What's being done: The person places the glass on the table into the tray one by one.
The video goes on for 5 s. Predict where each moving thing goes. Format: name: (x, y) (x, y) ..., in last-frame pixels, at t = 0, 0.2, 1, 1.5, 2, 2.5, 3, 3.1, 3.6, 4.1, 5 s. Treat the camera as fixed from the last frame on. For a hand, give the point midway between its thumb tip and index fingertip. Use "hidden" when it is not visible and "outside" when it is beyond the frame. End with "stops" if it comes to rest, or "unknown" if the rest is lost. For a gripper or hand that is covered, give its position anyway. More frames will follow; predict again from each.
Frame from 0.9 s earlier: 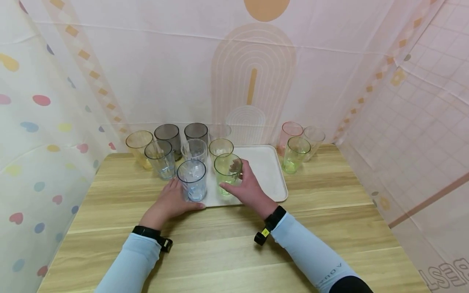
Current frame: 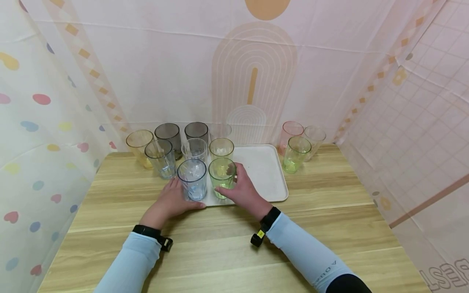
green glass: (296, 155) (296, 155) (296, 155) (296, 155) (297, 155) (296, 155) (294, 153) (291, 151) (268, 142) (248, 138) (244, 141)
right hand: (211, 176) (211, 176) (250, 174) (287, 158) (284, 153) (283, 153) (280, 150) (278, 148) (256, 141) (237, 138) (233, 139)

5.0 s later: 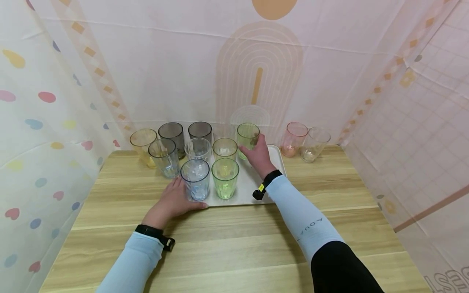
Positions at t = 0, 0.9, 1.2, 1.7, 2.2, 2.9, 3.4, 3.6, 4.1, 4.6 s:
clear glass: (314, 145) (314, 145) (314, 145) (314, 145) (315, 145) (314, 148) (306, 157) (293, 157) (263, 158) (251, 156)
right hand: (236, 139) (244, 145) (264, 154) (302, 153) (309, 140) (306, 140) (298, 147) (285, 149) (253, 150) (242, 149)

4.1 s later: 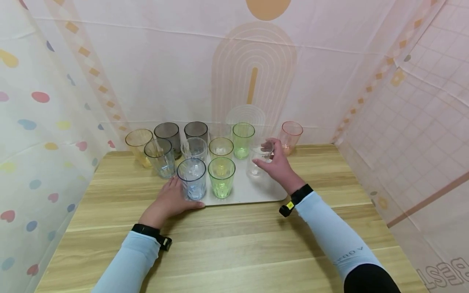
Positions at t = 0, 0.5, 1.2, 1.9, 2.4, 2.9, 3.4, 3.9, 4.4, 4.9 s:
clear glass: (259, 157) (247, 155) stops
pink glass: (289, 138) (289, 138) (289, 138) (289, 138) (289, 138) (289, 138) (289, 139) (294, 148) (292, 164) (282, 173)
right hand: (249, 150) (238, 149) (236, 151) (238, 152) (274, 144) (279, 132) (279, 133) (285, 141) (282, 158) (271, 163)

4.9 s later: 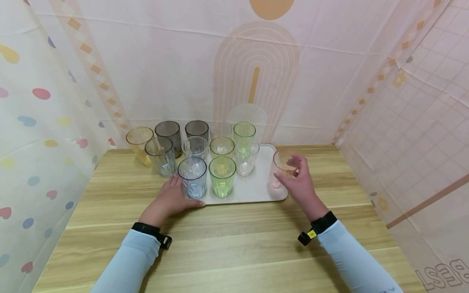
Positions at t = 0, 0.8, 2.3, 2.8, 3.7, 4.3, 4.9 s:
pink glass: (283, 173) (251, 175) stops
blue glass: (161, 157) (161, 157) (161, 157) (161, 157) (162, 157) (157, 178) (199, 207)
right hand: (272, 163) (241, 169) (241, 172) (253, 185) (254, 203) (253, 202) (245, 205)

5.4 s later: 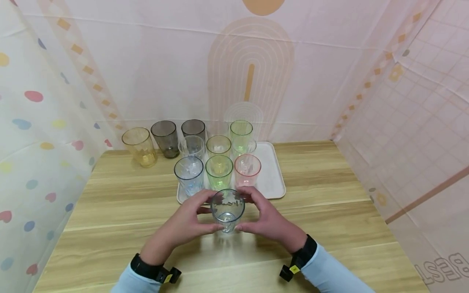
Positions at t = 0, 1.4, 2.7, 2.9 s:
blue glass: (228, 211) (261, 206) (266, 143) (264, 141)
left hand: (214, 209) (174, 188) stops
right hand: (225, 207) (251, 199) (258, 137) (255, 133)

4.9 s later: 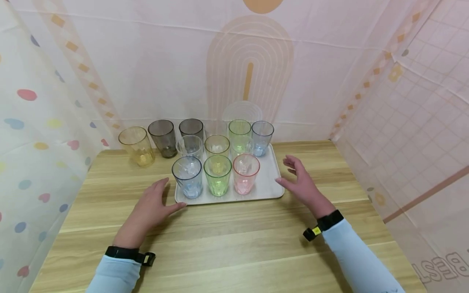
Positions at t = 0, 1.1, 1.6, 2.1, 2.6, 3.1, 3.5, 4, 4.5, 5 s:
amber glass: (137, 146) (137, 146) (137, 146) (137, 147) (138, 157) (145, 187) (173, 203) (223, 208) (234, 211) (239, 211)
left hand: (168, 190) (159, 189) (123, 155) (127, 145) (128, 157) (136, 187) (163, 203) (209, 209) (220, 211) (211, 208)
right hand: (270, 167) (264, 194) (264, 197) (265, 198) (264, 198) (263, 197) (257, 199) (234, 204) (223, 205) (228, 205)

